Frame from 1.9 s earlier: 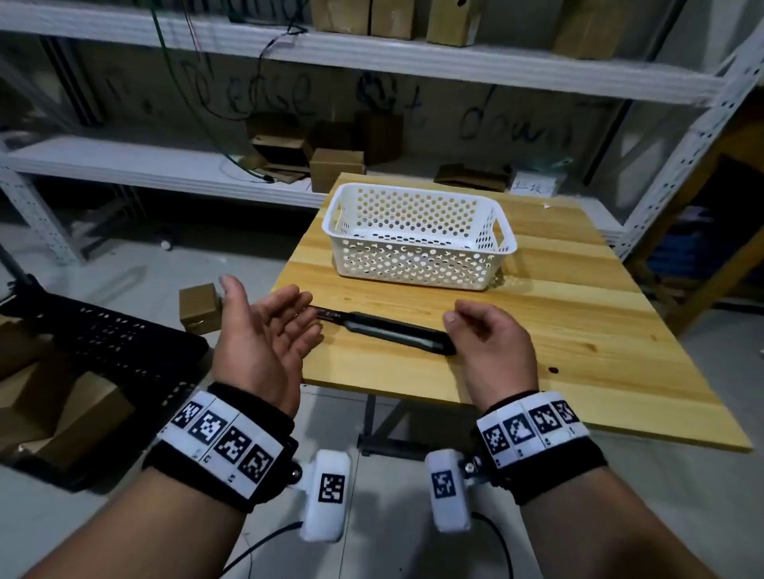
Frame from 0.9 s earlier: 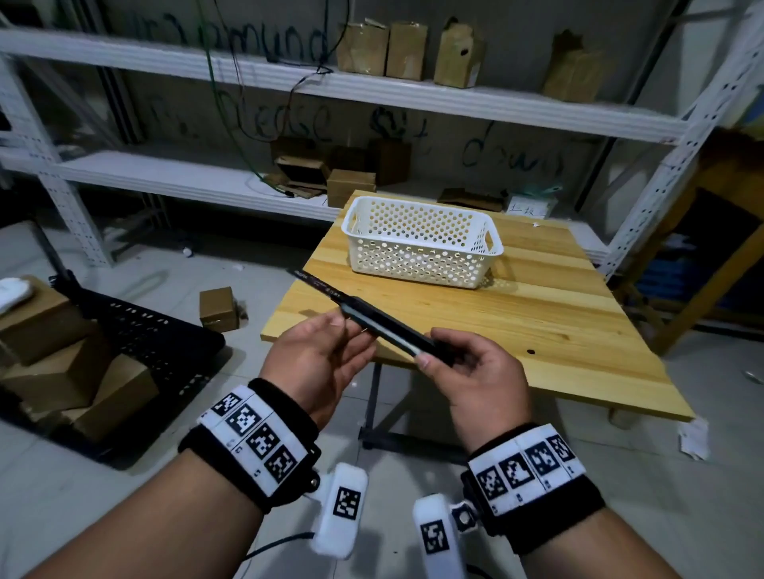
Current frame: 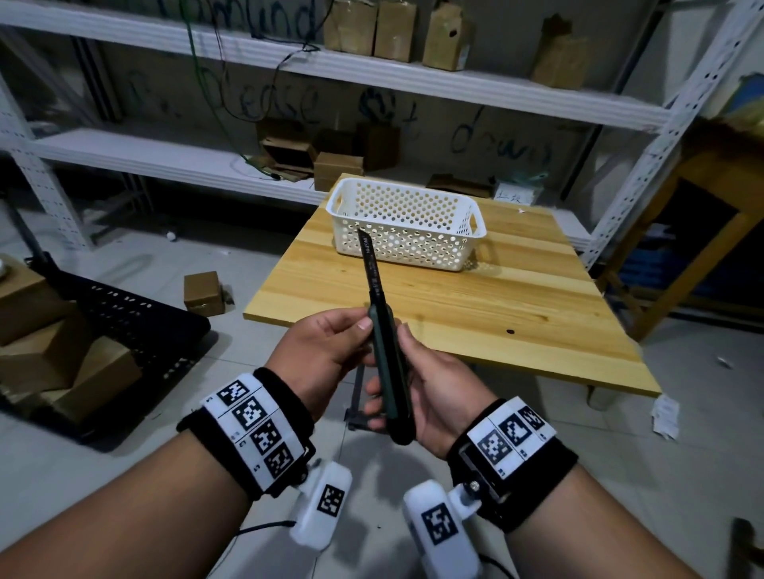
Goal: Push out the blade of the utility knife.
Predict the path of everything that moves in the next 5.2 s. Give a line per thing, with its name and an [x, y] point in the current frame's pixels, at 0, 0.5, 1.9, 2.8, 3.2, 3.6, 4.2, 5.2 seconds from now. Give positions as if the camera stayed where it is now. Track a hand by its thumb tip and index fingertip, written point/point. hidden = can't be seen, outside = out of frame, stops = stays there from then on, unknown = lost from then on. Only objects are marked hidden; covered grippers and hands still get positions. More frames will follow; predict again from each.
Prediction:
dark green utility knife: [388, 358] [401, 367] [402, 375] [398, 366] [392, 367] [392, 368] [388, 367] [381, 359]
left hand: [369, 323]/[386, 321] [376, 331]/[388, 324] [376, 331]/[390, 326] [366, 324]/[378, 315] [360, 322]/[373, 316] [358, 322]/[369, 318] [359, 321]/[374, 319] [355, 315]/[372, 319]
right hand: [398, 324]/[361, 365] [403, 318]/[381, 378] [396, 322]/[381, 388] [398, 324]/[394, 394] [392, 326]/[389, 387] [390, 332]/[386, 387] [390, 339]/[383, 387] [381, 356]/[370, 381]

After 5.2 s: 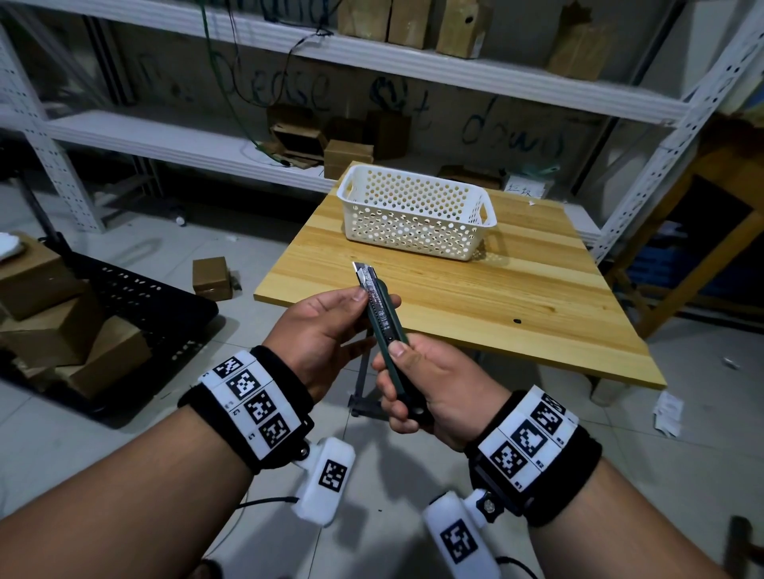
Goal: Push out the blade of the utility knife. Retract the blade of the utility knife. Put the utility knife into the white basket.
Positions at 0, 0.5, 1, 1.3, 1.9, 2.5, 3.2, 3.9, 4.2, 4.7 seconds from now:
dark green utility knife: [390, 340] [389, 343] [389, 343] [387, 342] [382, 303] [387, 308] [383, 311] [391, 295] [407, 267] [438, 192]
left hand: [366, 297]/[382, 302] [363, 296]/[381, 301] [363, 296]/[380, 301] [359, 294]/[376, 297] [337, 292]/[329, 273] [344, 299]/[334, 274] [339, 302]/[329, 277] [340, 289]/[330, 265] [356, 270]/[341, 236] [393, 209]/[397, 176]
right hand: [391, 337]/[380, 362] [387, 346]/[373, 358] [387, 358]/[370, 360] [384, 354]/[366, 358] [422, 321]/[421, 320] [436, 318]/[433, 312] [432, 320]/[428, 321] [427, 318]/[435, 288] [447, 291]/[459, 259] [480, 209]/[488, 184]

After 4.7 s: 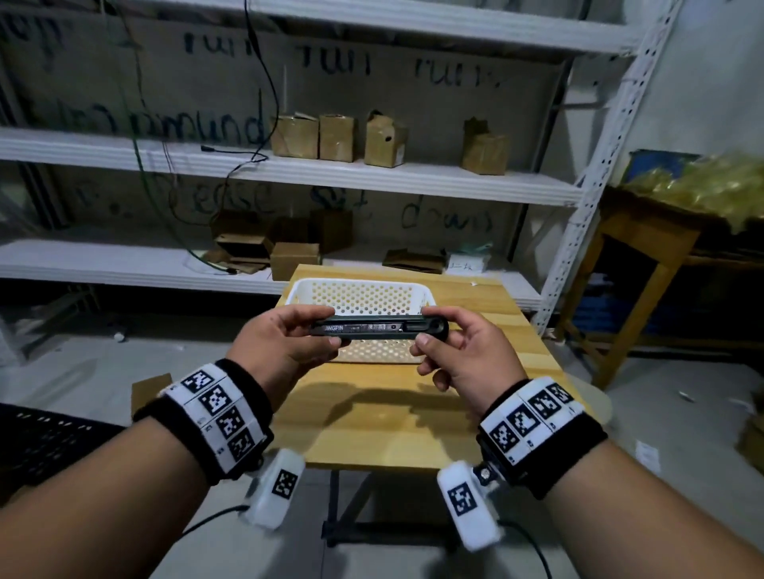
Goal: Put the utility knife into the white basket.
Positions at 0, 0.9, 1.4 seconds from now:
left hand: [335, 348]/[335, 314] [343, 325]/[341, 315] [335, 321]/[336, 323]
right hand: [420, 340]/[424, 313] [390, 328]/[403, 323] [402, 327]/[403, 322]

